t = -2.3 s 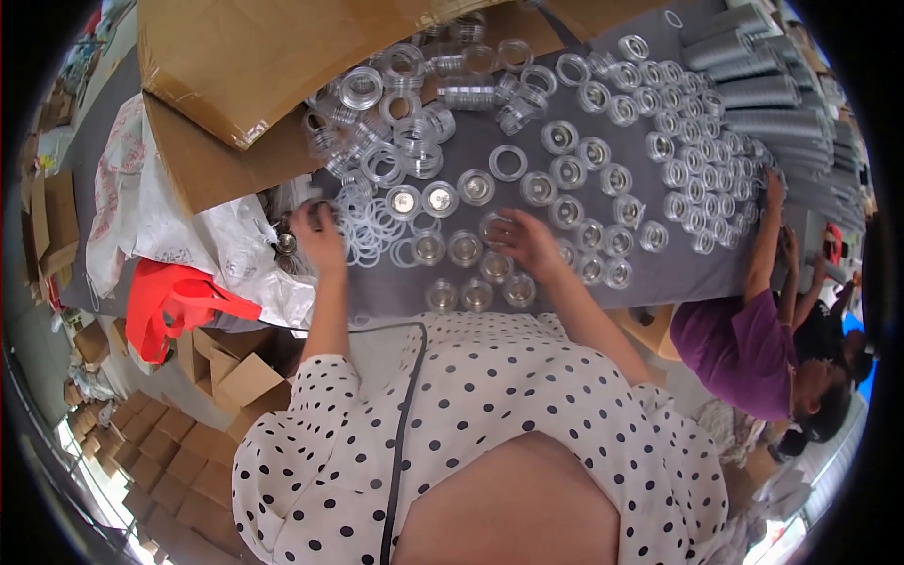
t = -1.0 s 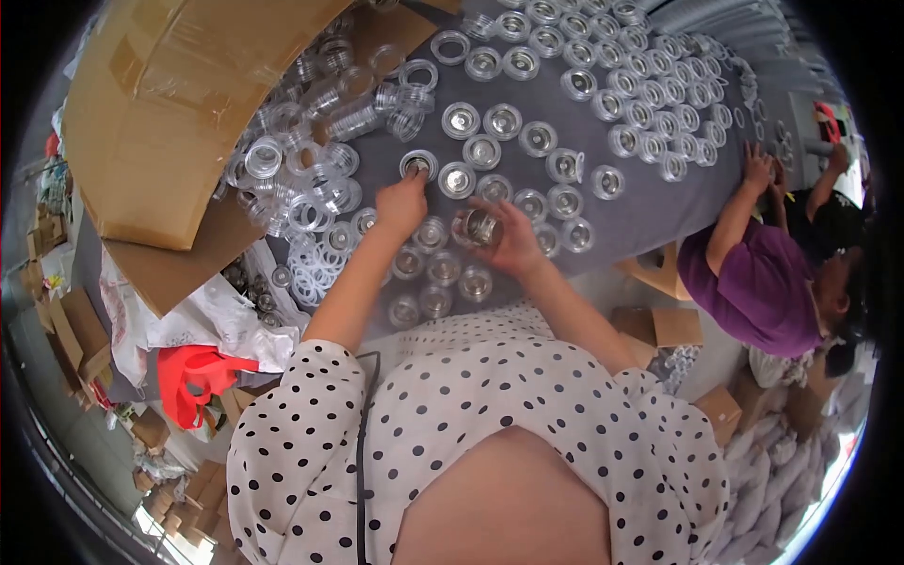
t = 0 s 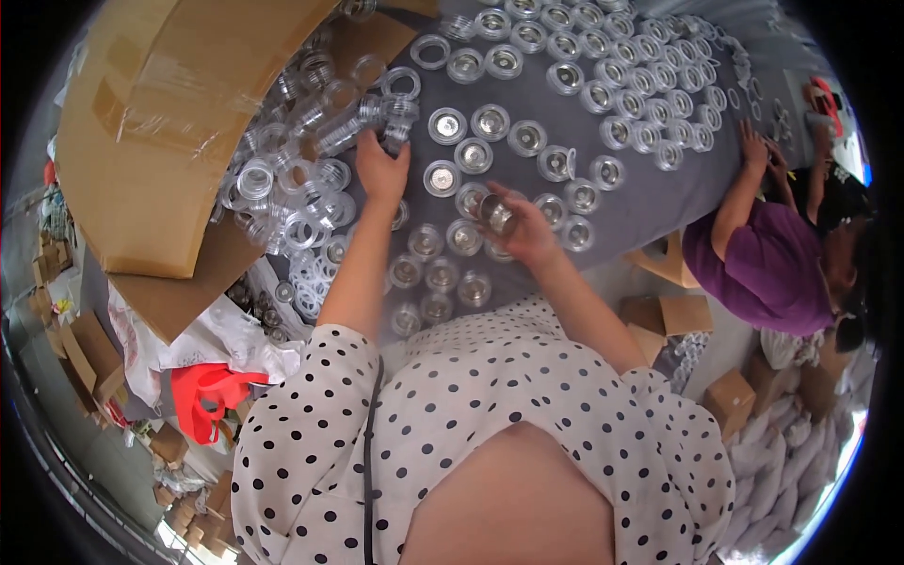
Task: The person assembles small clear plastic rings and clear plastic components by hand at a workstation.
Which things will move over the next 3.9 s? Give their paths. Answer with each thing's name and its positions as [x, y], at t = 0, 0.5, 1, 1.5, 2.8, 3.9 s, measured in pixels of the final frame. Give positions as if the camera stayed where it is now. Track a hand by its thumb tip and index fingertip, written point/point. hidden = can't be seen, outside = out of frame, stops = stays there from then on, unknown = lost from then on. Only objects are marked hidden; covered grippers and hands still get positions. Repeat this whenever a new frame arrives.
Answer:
stack of metal inserts: [496, 215] [476, 222] [487, 224] [486, 219] [475, 213] [477, 230]
clear plastic ring: [394, 137] [406, 162] stops
left hand: [404, 144]/[382, 132] [460, 239]/[472, 212] [405, 175]/[403, 163] [408, 190]/[413, 166] [414, 204]/[407, 185] [384, 206]/[384, 184]
right hand: [507, 198]/[488, 184] [484, 199]/[464, 190] [490, 193]/[469, 201] [490, 186]/[469, 196] [478, 186]/[457, 184] [475, 205]/[457, 205]

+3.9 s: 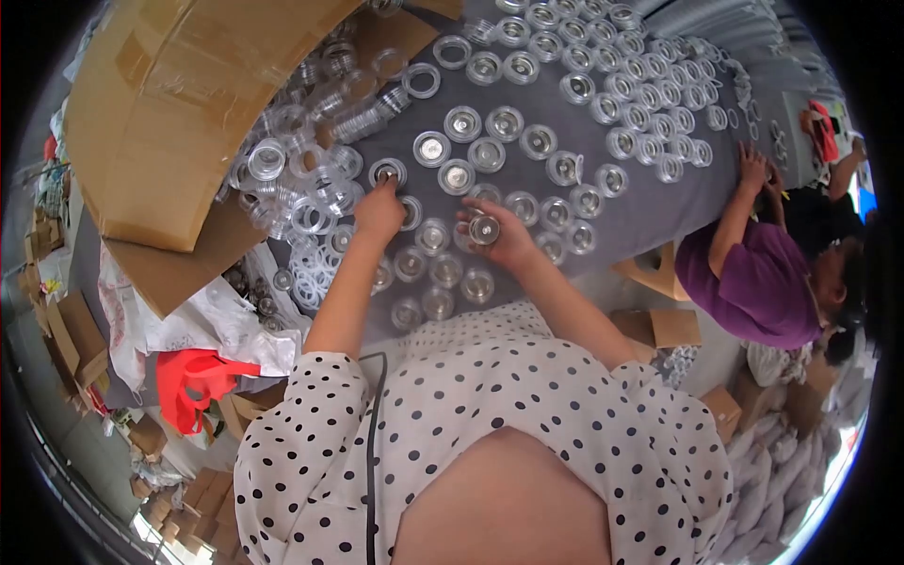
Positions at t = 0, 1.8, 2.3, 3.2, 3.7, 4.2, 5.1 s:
clear plastic ring: [387, 174] [437, 178] [437, 178] [437, 178] [437, 178] [437, 178] [457, 132]
clear plastic ring: [421, 81] [408, 116] [398, 165] [396, 176] [393, 173] [392, 159] [392, 159]
clear lid with metal center: [579, 237] [579, 237] [579, 237] [579, 237] [579, 237] [579, 237] [588, 170]
clear lid with metal center: [477, 285] [477, 285] [477, 285] [477, 285] [477, 285] [477, 285] [536, 238]
left hand: [390, 200]/[391, 178] [408, 153]/[408, 129] [379, 175]/[378, 169] [399, 205]/[398, 183] [403, 202]/[397, 182] [408, 242]/[391, 201] [475, 222]/[477, 162]
right hand: [482, 203]/[464, 202] [492, 220]/[478, 208] [496, 205]/[477, 201] [499, 190]/[473, 191] [509, 200]/[486, 197] [561, 272]/[588, 257] [545, 207]/[600, 185]

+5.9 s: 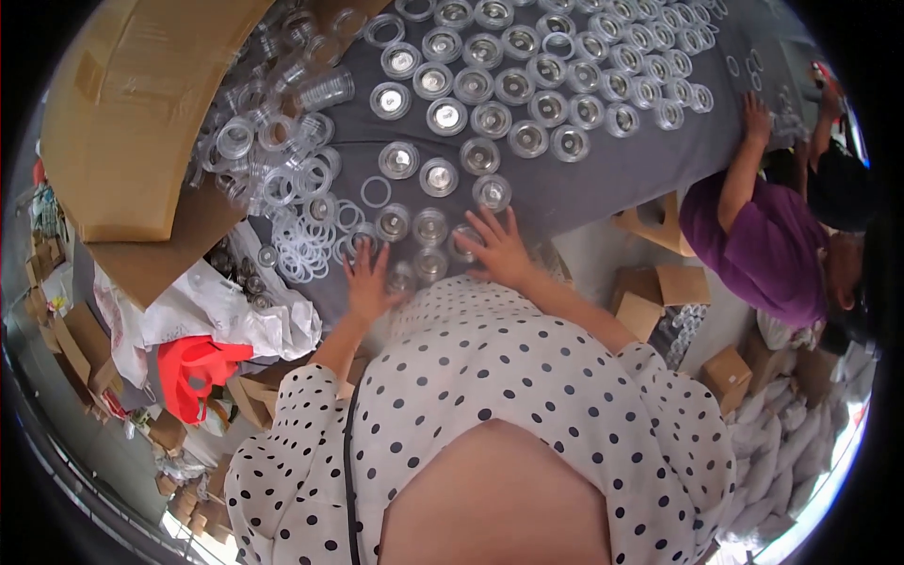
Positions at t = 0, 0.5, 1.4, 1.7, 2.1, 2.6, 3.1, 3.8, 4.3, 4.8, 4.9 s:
clear lid with metal center: [429, 264] [429, 264] [429, 264] [429, 264] [451, 190] [488, 173] [523, 157] hidden hidden hidden hidden
right hand: [473, 275]/[456, 235] [473, 251]/[467, 207] [542, 161]/[552, 119] [545, 171]/[550, 129] [464, 252]/[442, 232] [485, 226]/[470, 204] [587, 212]/[601, 182] [585, 183]/[633, 150] [625, 138]/[669, 117] [600, 188]/[641, 168] [571, 194]/[609, 163]

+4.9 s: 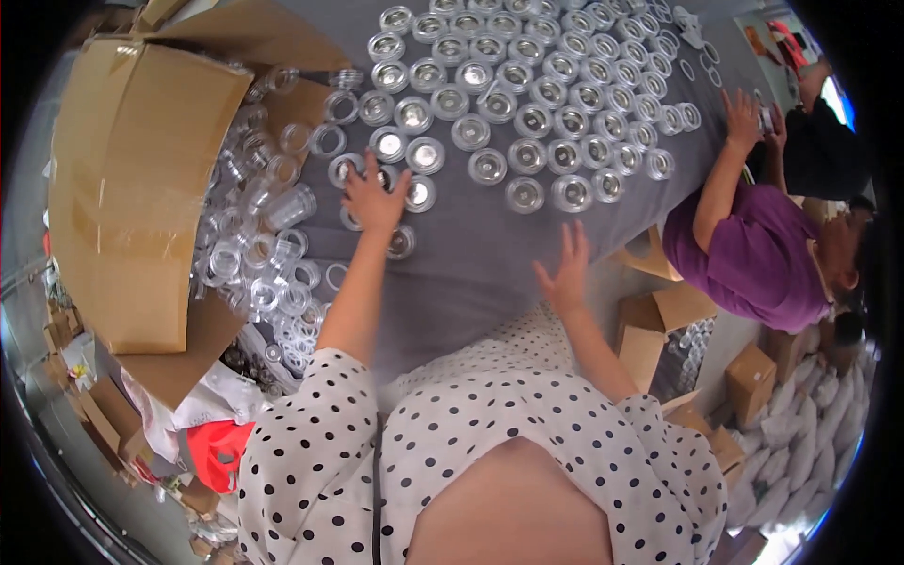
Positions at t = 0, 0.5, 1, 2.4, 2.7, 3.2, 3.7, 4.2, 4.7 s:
clear plastic ring: [328, 140] [328, 140] [328, 140] [392, 284] [368, 303] stops
clear plastic ring: [340, 106] [340, 106] [340, 106] [434, 267] [421, 292] [438, 279] [426, 272] [414, 264] [423, 264]
clear plastic ring: hidden hidden hidden [353, 239] [353, 239] [381, 245] [364, 253] stops
left hand: [410, 177]/[366, 151] [419, 254]/[384, 191] [459, 232]/[439, 171] [388, 281]/[392, 288] [374, 285]/[358, 273] [368, 240]/[372, 234] [369, 280]/[362, 269] [315, 300]/[308, 291] [299, 302]/[273, 293]
right hand: [533, 264]/[565, 226] [460, 271]/[473, 224] [472, 258]/[487, 211] [431, 286]/[437, 245] [425, 309]/[426, 267] [441, 294]/[447, 257] [457, 274]/[449, 230] [402, 269]/[391, 232] [398, 337]/[370, 302]

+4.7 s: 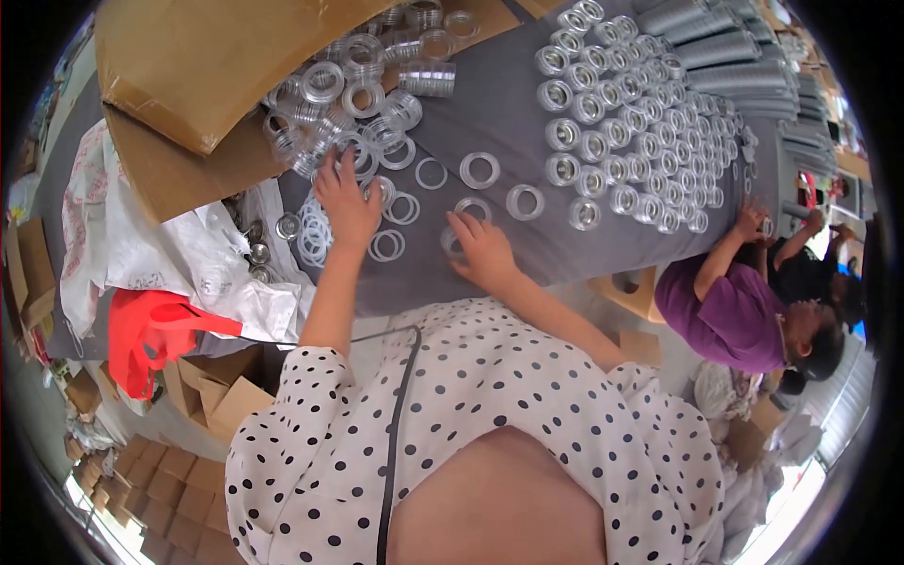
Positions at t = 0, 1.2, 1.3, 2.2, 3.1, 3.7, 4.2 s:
small stack of metal inserts: hidden hidden hidden [448, 235] [509, 239] [512, 231] [505, 223]
left hand: [375, 178]/[355, 151] [418, 226]/[418, 210] [412, 228]/[411, 212] [442, 238]/[440, 217] [467, 213]/[472, 198] [454, 234]/[464, 205] [501, 238]/[506, 217]
right hand: [456, 264]/[452, 214] [463, 263]/[463, 223] [465, 264]/[464, 225] [464, 216]/[438, 222] [523, 221]/[501, 223] [526, 214]/[505, 216] [519, 210]/[496, 204]

